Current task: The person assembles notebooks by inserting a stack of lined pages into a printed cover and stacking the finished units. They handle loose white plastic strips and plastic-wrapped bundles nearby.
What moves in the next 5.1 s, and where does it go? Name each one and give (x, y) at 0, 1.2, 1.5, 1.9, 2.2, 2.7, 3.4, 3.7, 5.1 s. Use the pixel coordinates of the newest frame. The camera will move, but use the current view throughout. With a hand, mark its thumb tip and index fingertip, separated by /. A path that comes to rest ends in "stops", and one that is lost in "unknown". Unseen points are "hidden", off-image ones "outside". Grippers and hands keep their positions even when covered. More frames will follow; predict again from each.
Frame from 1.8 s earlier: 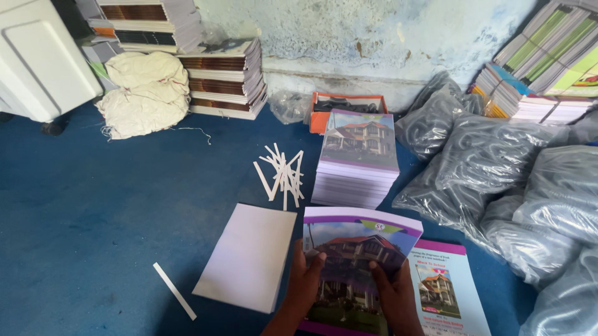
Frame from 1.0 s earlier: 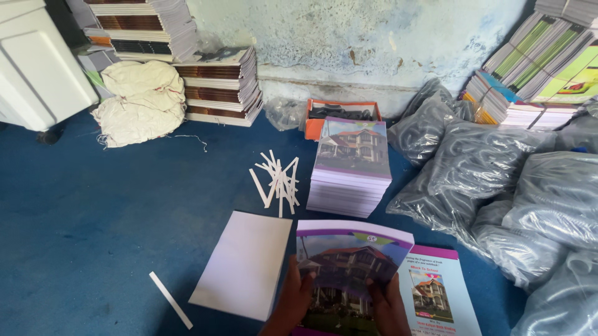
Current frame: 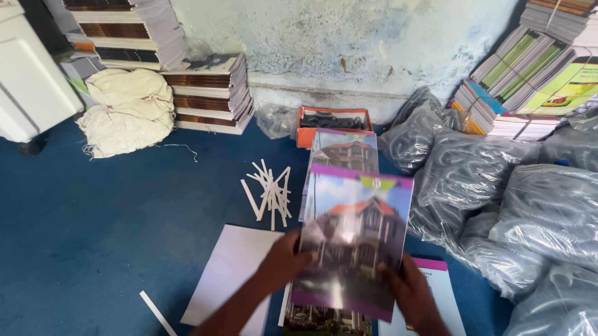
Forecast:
purple notebook with house cover: (352, 241) (346, 149) (345, 153) stops
left hand: (315, 255)/(313, 241) (322, 151)/(323, 152) (322, 155)/(321, 158) (322, 155)/(322, 158) (323, 155)/(322, 158) (322, 157)/(320, 161) (319, 158)/(314, 158) (321, 157)/(314, 157) (311, 148)/(307, 161)
right hand: (383, 267)/(383, 258) (370, 153)/(368, 158) (369, 158)/(367, 164) (366, 163)/(367, 167) (366, 164)/(369, 169) (364, 167)/(374, 169) (365, 166)/(373, 171) (365, 166)/(373, 173) (376, 159)/(377, 166)

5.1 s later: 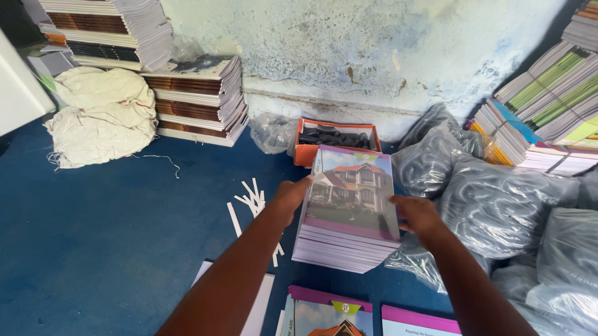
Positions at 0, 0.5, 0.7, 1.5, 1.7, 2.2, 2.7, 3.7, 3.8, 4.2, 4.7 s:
left hand: (311, 177)/(306, 190) (279, 232)/(273, 229) (275, 281)/(272, 273) outside outside outside outside outside outside outside outside
right hand: (392, 199)/(391, 204) (413, 242)/(412, 240) (410, 288)/(407, 283) outside outside outside outside outside stops

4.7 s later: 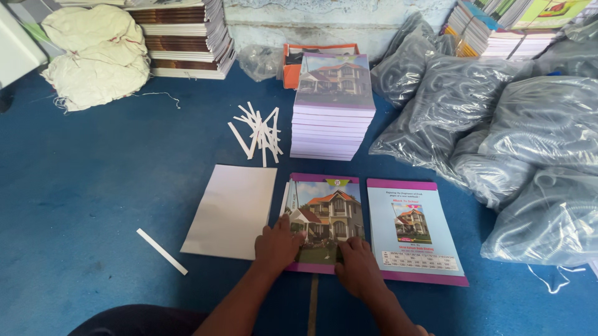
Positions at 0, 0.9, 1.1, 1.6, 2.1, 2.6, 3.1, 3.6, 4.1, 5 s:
white plastic strip: (284, 203) (284, 163) (284, 161) (284, 156) (280, 150) (286, 152) (286, 152) (286, 144) stops
left hand: (304, 235)/(283, 216) (308, 185)/(285, 171) (307, 185)/(286, 167) (296, 184)/(286, 175) (294, 169)/(284, 161) (297, 176)/(290, 170) (295, 183)/(288, 170) (293, 171)/(286, 161) (298, 168)/(291, 160) (310, 186)/(310, 177)
right hand: (338, 265)/(342, 244) (337, 264)/(342, 248) (337, 265)/(341, 249) (340, 266)/(342, 247) (337, 273)/(343, 255) (338, 274)/(342, 254) (337, 271)/(342, 243) (328, 225)/(342, 202) (322, 243)/(334, 213) (335, 229)/(339, 204)

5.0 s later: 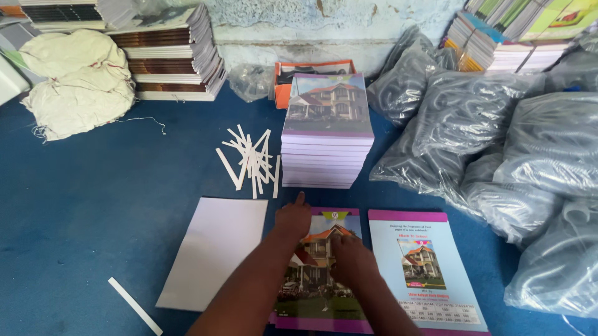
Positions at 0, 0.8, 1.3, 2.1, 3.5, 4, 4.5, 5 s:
left hand: (303, 221)/(304, 210) (304, 228)/(308, 205) (302, 234)/(307, 201) (303, 234)/(308, 206) (303, 236)/(305, 177) (305, 236)/(307, 176) (305, 234)/(310, 174) (305, 238)/(312, 173)
right hand: (332, 273)/(336, 243) (334, 279)/(333, 216) stops

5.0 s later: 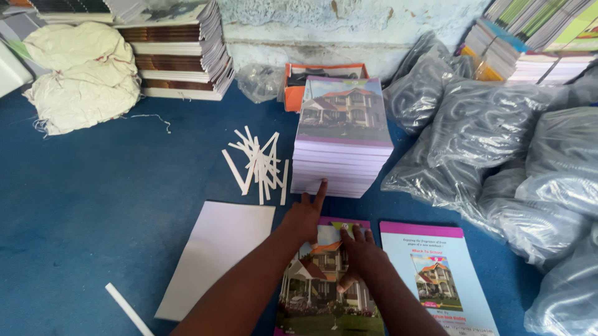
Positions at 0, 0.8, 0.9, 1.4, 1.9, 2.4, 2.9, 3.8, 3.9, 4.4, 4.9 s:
left hand: (315, 248)/(324, 179) (320, 239)/(326, 176) (319, 239)/(327, 176) (319, 232)/(326, 172) (312, 211)/(329, 168) (315, 206)/(332, 164) (320, 203)/(332, 160) (325, 193)/(342, 155) (327, 190)/(343, 154) (323, 276)/(320, 252) (325, 324)/(319, 276)

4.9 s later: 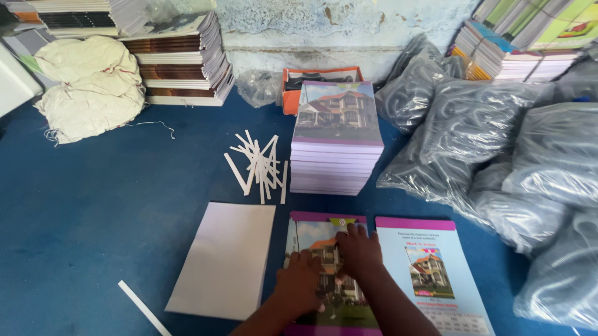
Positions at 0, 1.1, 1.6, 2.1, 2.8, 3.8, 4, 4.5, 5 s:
left hand: (323, 313)/(317, 268) (323, 312)/(318, 263) (320, 297)/(303, 260) (303, 300)/(290, 289) (301, 312)/(284, 286) (302, 310)/(284, 282) (301, 310)/(282, 279) (301, 309)/(284, 272) (299, 308)/(289, 278)
right hand: (341, 283)/(341, 238) (362, 322)/(369, 301) (367, 324)/(382, 303) (362, 321)/(376, 306) (364, 324)/(373, 314) outside/(443, 321) outside/(444, 323) outside/(449, 315) (448, 330)/(471, 313)

